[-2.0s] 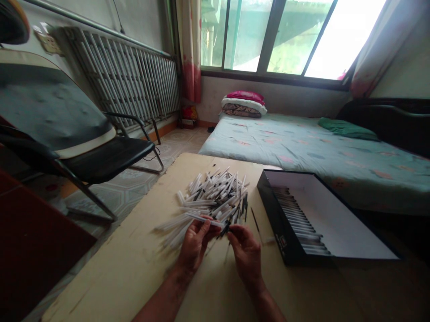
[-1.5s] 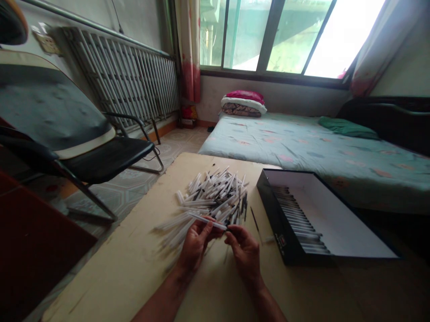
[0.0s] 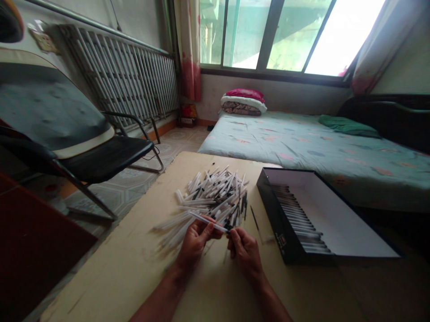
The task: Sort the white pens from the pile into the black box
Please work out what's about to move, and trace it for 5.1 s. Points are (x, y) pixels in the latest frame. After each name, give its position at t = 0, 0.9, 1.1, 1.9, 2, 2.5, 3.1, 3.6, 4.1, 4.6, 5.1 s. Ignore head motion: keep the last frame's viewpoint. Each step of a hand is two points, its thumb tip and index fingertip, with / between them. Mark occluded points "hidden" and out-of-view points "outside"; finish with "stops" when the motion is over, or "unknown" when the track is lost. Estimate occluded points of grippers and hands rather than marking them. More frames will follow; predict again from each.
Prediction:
right hand: (231, 230)/(228, 241) (229, 233)/(227, 238) (232, 231)/(230, 246) (232, 232)/(227, 240) (229, 234)/(226, 235) (233, 232)/(230, 250) (232, 231)/(230, 248) (230, 236)/(226, 242) (233, 230)/(231, 248) (229, 235)/(227, 244) (234, 229)/(227, 247)

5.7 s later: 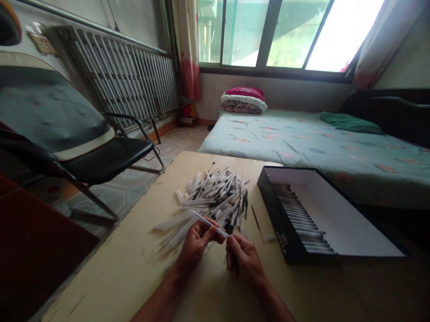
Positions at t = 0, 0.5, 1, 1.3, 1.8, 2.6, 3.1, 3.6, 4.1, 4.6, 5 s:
white pen: (212, 224) (245, 220) (270, 215) (257, 217) (227, 227) (215, 233) (213, 233) (213, 232) (307, 192) (313, 237) hidden
clear pen cap: hidden hidden (250, 232) (233, 221) (206, 220) (200, 217) hidden hidden hidden hidden hidden
left hand: (217, 227)/(216, 226) (228, 236)/(228, 231) (253, 240)/(253, 241) (234, 223)/(234, 219) (205, 217)/(203, 216) (204, 216)/(203, 217) (206, 216)/(207, 215) (205, 216)/(207, 214) (205, 217)/(203, 208) (202, 216)/(201, 209) (201, 217)/(201, 211)
right hand: (230, 235)/(227, 251) (246, 229)/(240, 227) (266, 225)/(259, 223) (258, 228)/(251, 228) (234, 241)/(229, 247) (223, 248)/(220, 250) (220, 248)/(217, 259) (220, 241)/(215, 255) (315, 213)/(307, 208) (324, 239)/(317, 238) (309, 211)/(305, 212)

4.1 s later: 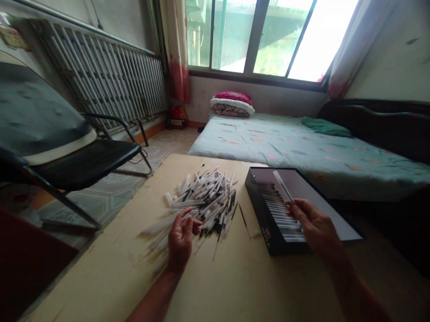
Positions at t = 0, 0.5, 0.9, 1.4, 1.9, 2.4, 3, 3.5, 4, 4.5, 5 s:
white pen: (285, 190) (293, 230) hidden hidden hidden hidden hidden hidden hidden hidden hidden
white pen: hidden hidden hidden hidden hidden hidden (180, 218) (184, 214) (183, 214) (184, 214) (190, 218)
thin black pen refill: (243, 216) (243, 216) (243, 216) hidden hidden hidden hidden (242, 215) (220, 225) (213, 230) (216, 231)
left hand: (193, 218)/(192, 210) (191, 217)/(190, 210) (190, 218)/(190, 213) (193, 220)/(194, 214) (194, 221)/(195, 215) (201, 224)/(201, 213) (201, 225)/(203, 223) (189, 216)/(189, 217) (185, 213)/(185, 215) (187, 214)/(187, 215) (195, 218)/(194, 218)
right hand: (291, 208)/(286, 204) (302, 231)/(296, 231) (288, 206)/(286, 208) (235, 216)/(229, 213) (221, 204)/(214, 201) (218, 216)/(215, 218) (230, 217)/(225, 212) (246, 226)/(245, 228) (226, 232)/(225, 236) (223, 237)/(220, 241) (227, 232)/(226, 234)

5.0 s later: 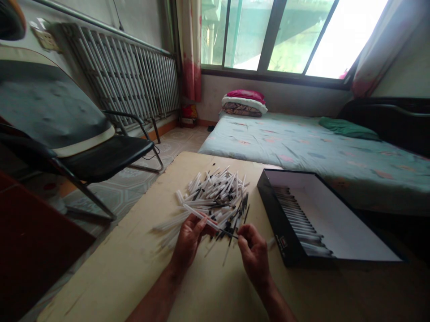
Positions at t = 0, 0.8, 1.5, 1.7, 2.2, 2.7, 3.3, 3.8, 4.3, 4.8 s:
white pen: (202, 217) (198, 215) (200, 216) (204, 218) (207, 219) stops
small black pen tip: hidden (224, 233) (223, 233) (228, 225) (227, 225) (228, 228) hidden hidden hidden hidden
left hand: (208, 219)/(206, 218) (201, 217)/(202, 215) (205, 218)/(205, 215) (210, 220)/(208, 217) (213, 222)/(213, 219) stops
right hand: (240, 236)/(239, 238) (227, 237)/(222, 237) (225, 238)/(221, 238) (231, 231)/(229, 225) (229, 233)/(229, 229) (228, 233)/(228, 229) (232, 231)/(228, 234) (230, 232)/(227, 234) (232, 231)/(227, 243) (229, 231)/(226, 230)

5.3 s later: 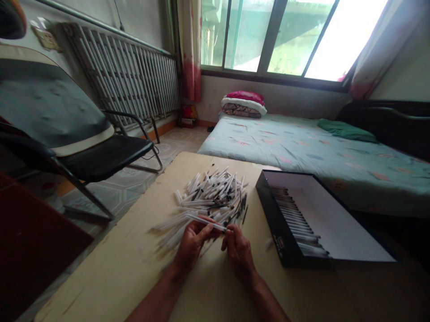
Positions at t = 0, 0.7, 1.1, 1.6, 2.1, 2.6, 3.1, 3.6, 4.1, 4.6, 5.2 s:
white pen: (208, 222) (251, 214) (244, 211) (243, 213) (242, 213) (243, 216) (218, 231) (212, 232) (211, 233) (212, 234) (279, 199)
clear pen cap: hidden hidden hidden hidden hidden (218, 217) (195, 215) (198, 218) hidden hidden hidden
left hand: (213, 226)/(214, 223) (218, 230)/(219, 226) (218, 228)/(223, 228) (222, 230)/(224, 229) (219, 228)/(223, 227) (221, 226)/(224, 225) (194, 213)/(194, 213) (199, 214)/(202, 220) (203, 217)/(207, 222) (205, 217)/(208, 224) (198, 220)/(196, 209)
right hand: (228, 231)/(224, 235) (248, 226)/(243, 223) (245, 224)/(241, 223) (243, 224)/(240, 225) (243, 225)/(240, 225) (245, 227)/(240, 227) (224, 243)/(221, 241) (221, 245)/(218, 245) (218, 245)/(213, 246) (218, 239)/(212, 252) (292, 218)/(284, 212)

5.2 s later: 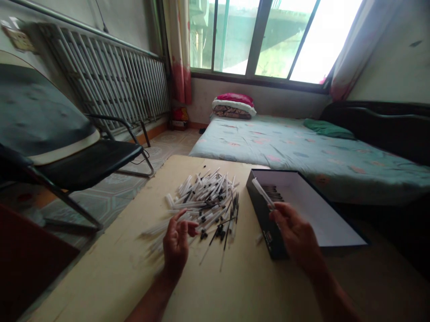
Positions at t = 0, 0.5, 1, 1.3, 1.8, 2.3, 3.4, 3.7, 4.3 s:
white pen: (265, 196) (295, 233) hidden hidden hidden hidden hidden hidden hidden
thin black pen refill: hidden hidden hidden hidden hidden (231, 203) (241, 241) (235, 251) (238, 248)
left hand: (188, 222)/(187, 211) (185, 220)/(184, 211) (182, 220)/(184, 213) (183, 220)/(184, 214) (189, 223)/(191, 217) (189, 223)/(191, 217) (191, 218)/(191, 217) (189, 220)/(189, 218) (195, 223)/(196, 223)
right hand: (276, 213)/(271, 208) (305, 233)/(298, 234) (287, 207)/(284, 207) (238, 232)/(234, 233) (231, 224)/(228, 221) (229, 221)/(222, 222) (230, 238)/(227, 239) (226, 248)/(221, 250) (226, 243)/(219, 243)

